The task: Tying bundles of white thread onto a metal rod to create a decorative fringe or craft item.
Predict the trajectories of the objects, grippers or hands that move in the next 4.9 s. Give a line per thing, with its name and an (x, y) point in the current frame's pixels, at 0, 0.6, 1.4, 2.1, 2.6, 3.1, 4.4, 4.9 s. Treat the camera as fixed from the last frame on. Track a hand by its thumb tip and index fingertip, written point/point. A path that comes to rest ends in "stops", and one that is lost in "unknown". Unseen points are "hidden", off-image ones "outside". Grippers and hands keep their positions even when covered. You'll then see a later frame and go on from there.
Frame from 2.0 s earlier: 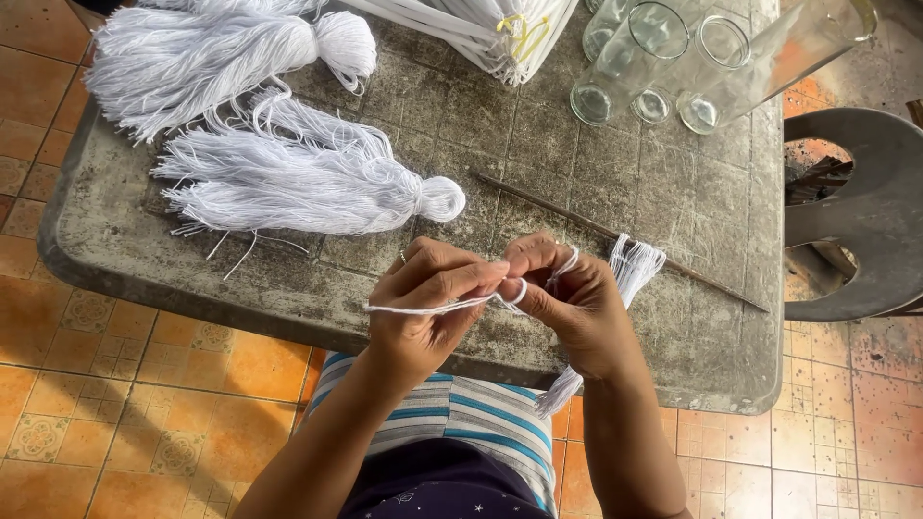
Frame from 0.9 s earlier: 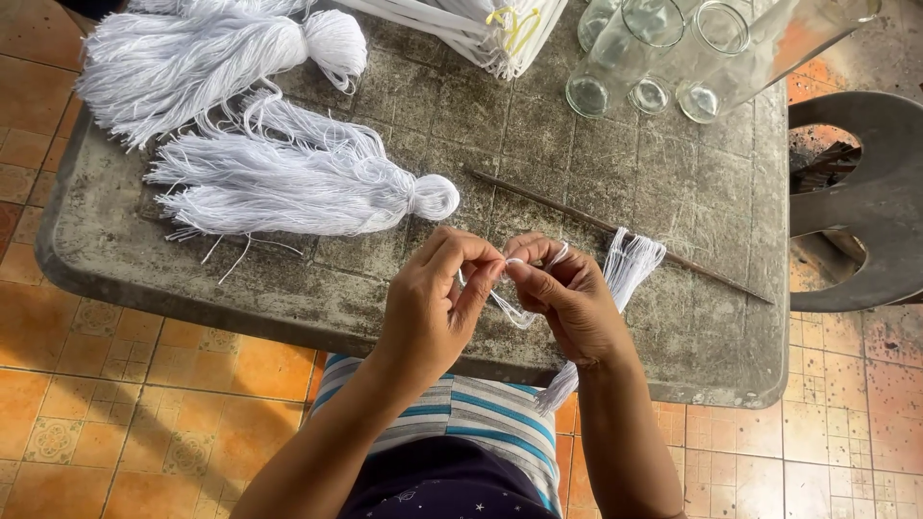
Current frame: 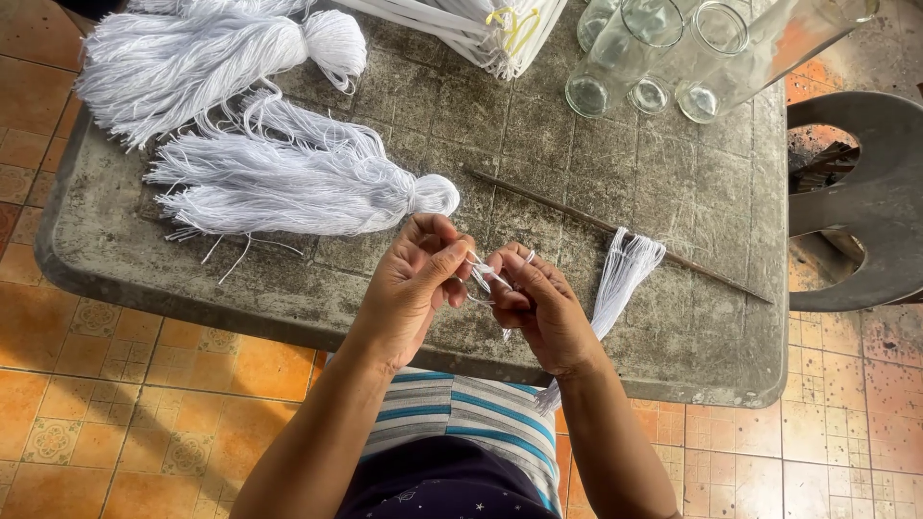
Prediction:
loose white thread strands: (487, 277) (479, 281) (502, 299) (481, 282) (492, 301) (489, 305) (490, 308) (488, 314)
left hand: (460, 246)/(452, 238) (457, 241)/(445, 235) (484, 267)/(484, 267) (475, 289)/(497, 262) (444, 270)/(446, 260) (426, 218)/(419, 219) (433, 235)/(429, 231) (403, 223)/(404, 207)
right hand: (508, 254)/(489, 267) (483, 268)/(482, 273) (502, 277)/(477, 248) (498, 257)/(457, 262) (477, 213)/(476, 212) (456, 208)/(453, 204) (440, 213)/(445, 218) (430, 216)/(439, 210)

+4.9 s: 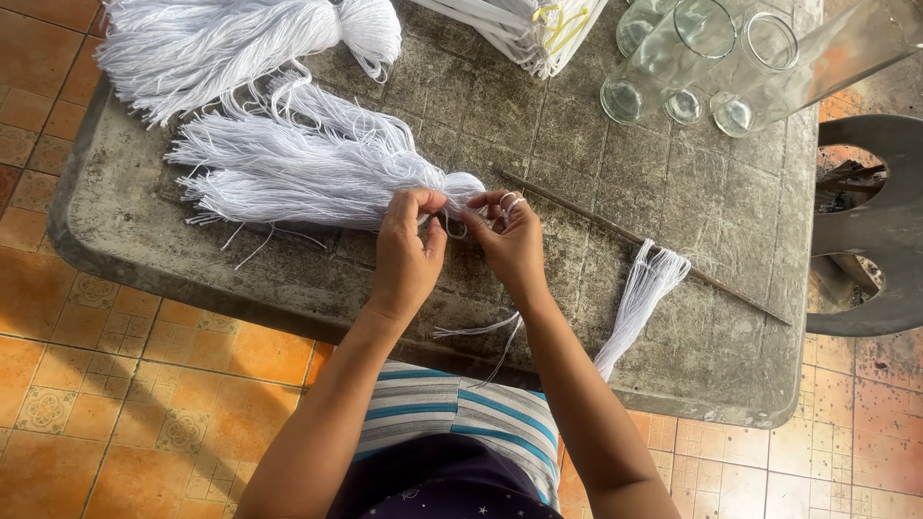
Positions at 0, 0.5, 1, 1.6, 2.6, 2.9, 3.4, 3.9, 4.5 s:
loose white thread strands: (513, 319) (515, 317) (515, 317) (517, 319) (604, 289) (734, 375) (642, 302) (548, 310) (573, 327)
left hand: (434, 220)/(438, 204) (441, 215)/(446, 209) (456, 214)/(457, 213) (456, 209)/(458, 211) (449, 214)/(446, 213) (465, 208)/(456, 202) (456, 278)/(461, 302) (497, 301)/(488, 319) (517, 303)/(520, 319)
right hand: (461, 215)/(470, 208) (465, 209)/(465, 212) (479, 203)/(477, 205) (465, 213)/(467, 216) (658, 221)/(651, 256) (702, 384)/(698, 369) (707, 276)/(716, 278) (503, 326)/(501, 323) (497, 327)/(494, 329)

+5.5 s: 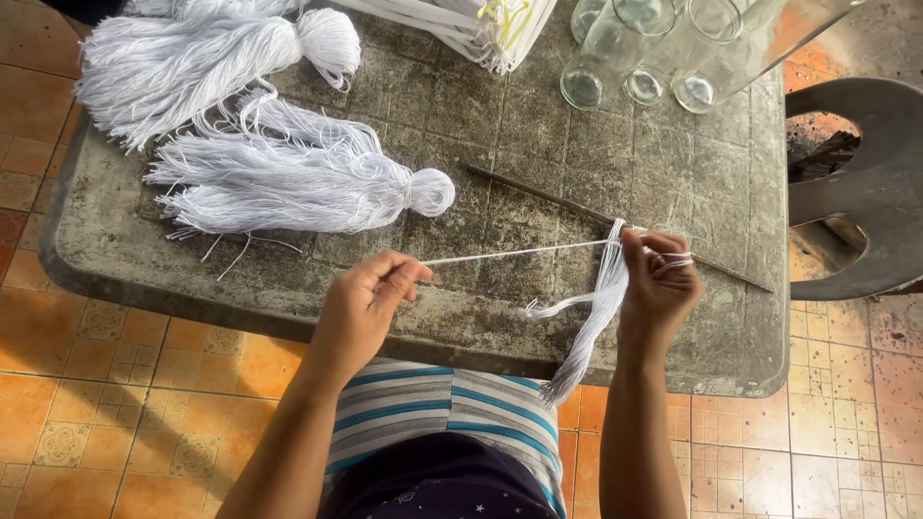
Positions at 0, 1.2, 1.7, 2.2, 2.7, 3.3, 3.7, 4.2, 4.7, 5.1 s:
loose white thread strands: (584, 262) (490, 270) (477, 276) (473, 291) (501, 293) (502, 295) (490, 287) stops
left hand: (415, 270)/(425, 284) (452, 262)/(455, 273) (468, 296)/(476, 301) (482, 274)/(487, 262) (491, 262)/(487, 270) (494, 266)/(494, 271) (467, 253)/(477, 269) (462, 247)/(473, 261) (479, 264)/(468, 273) (469, 262)/(462, 276)
right hand: (630, 231)/(630, 241) (463, 277)/(464, 255) (445, 277)/(445, 268) (489, 277)/(494, 274) (497, 271)/(507, 270) (525, 259)/(515, 272) (523, 261)/(501, 269) (503, 264)/(497, 266) (493, 267)/(490, 271) (485, 295)/(481, 296)

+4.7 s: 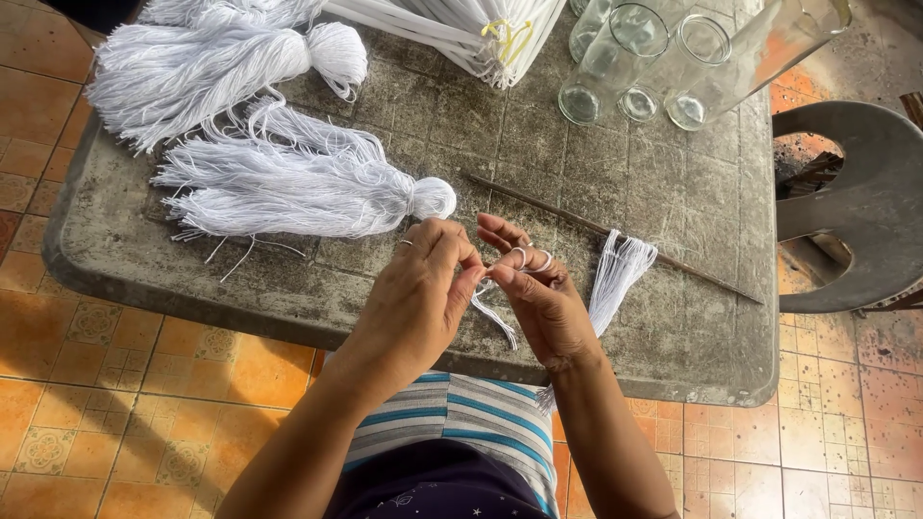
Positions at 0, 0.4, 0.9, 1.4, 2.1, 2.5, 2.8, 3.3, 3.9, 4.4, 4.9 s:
loose white thread strands: (490, 293) (488, 293) (497, 277) (495, 299) (466, 250) (508, 258) (595, 314) (561, 277) (530, 313) (499, 318) (488, 320)
left hand: (481, 266)/(471, 275) (471, 266)/(464, 279) (485, 272)/(494, 272) (457, 336)/(459, 349) (434, 232)/(440, 198) (425, 238)/(442, 203) (448, 224)/(457, 194) (435, 254)/(444, 286) (486, 287)/(483, 297) (493, 264)/(500, 276) (491, 284)/(490, 266)
right hand: (495, 269)/(491, 274) (486, 297)/(482, 299) (523, 251)/(463, 229) (575, 219)/(537, 205) (462, 213)/(468, 220) (562, 212)/(556, 214) (600, 276)/(600, 286) (619, 250)/(618, 256) (521, 265)/(508, 286) (492, 295)/(487, 302) (480, 302)/(484, 286)

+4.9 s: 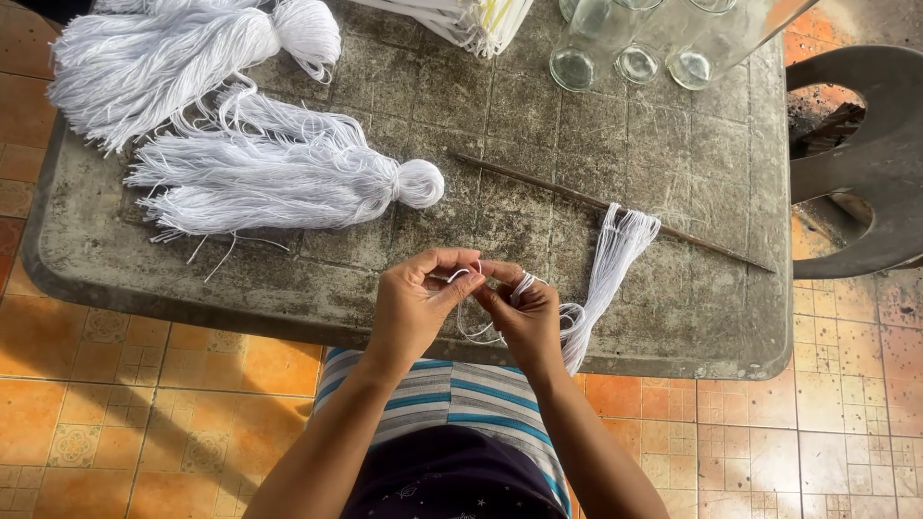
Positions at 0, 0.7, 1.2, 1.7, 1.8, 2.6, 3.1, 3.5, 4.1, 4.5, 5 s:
loose white thread strands: (479, 310) (479, 320) (474, 322) (482, 321) (482, 318) (481, 324) (482, 325) (477, 323) (477, 322) (479, 317) (548, 249)
left hand: (478, 273)/(476, 254) (473, 283)/(473, 233) (464, 293)/(475, 253) (463, 297)/(462, 247) (469, 296)/(468, 233) (473, 292)/(478, 209) (480, 284)/(487, 229) (477, 282)/(491, 240) (473, 289)/(494, 243) (470, 292)/(487, 248) (393, 294)/(427, 284)
right hand: (470, 290)/(475, 274) (472, 275)/(471, 266) (486, 261)/(481, 262) (502, 255)/(493, 251) (496, 262)/(486, 262) (490, 271)/(478, 273) (486, 270)/(478, 277) (488, 272)/(476, 273) (480, 281)/(470, 275) (472, 284)/(472, 277) (696, 183)/(692, 193)

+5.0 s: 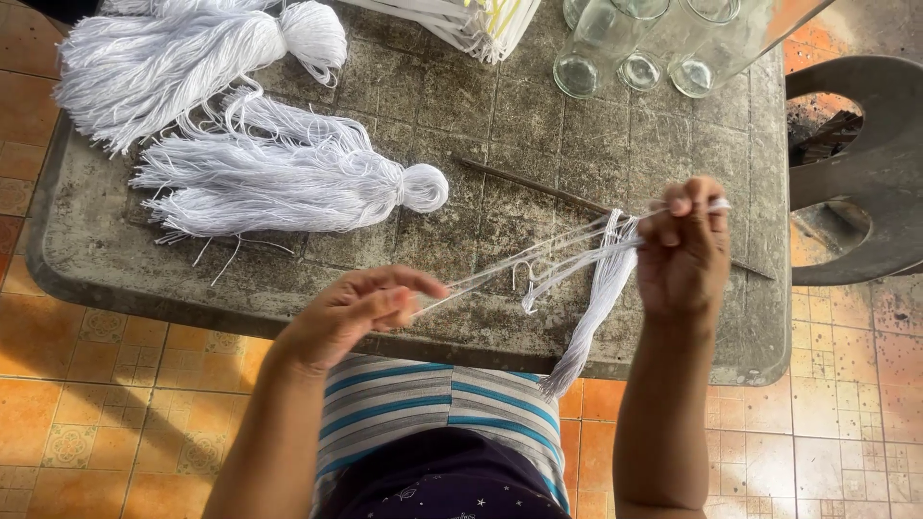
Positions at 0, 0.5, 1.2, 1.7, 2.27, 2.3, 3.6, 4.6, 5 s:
loose white thread strands: (555, 255) (547, 256) (510, 265) (499, 275) (519, 295) (531, 288) (519, 312) (514, 313) (509, 322)
left hand: (402, 299)/(436, 289) (404, 255)/(407, 246) (463, 242)/(462, 243) (498, 311)/(510, 315) (515, 320)/(516, 323) (523, 342)/(522, 352) (502, 277)/(504, 275) (513, 275)/(511, 279) (517, 283)/(503, 266)
right hand: (701, 192)/(697, 202) (678, 232)/(679, 235) (486, 263)/(492, 226) (481, 268)/(482, 260) (524, 262)/(527, 264) (528, 257)/(531, 260) (522, 287)/(521, 286) (535, 268)/(522, 279) (527, 270)/(516, 281)

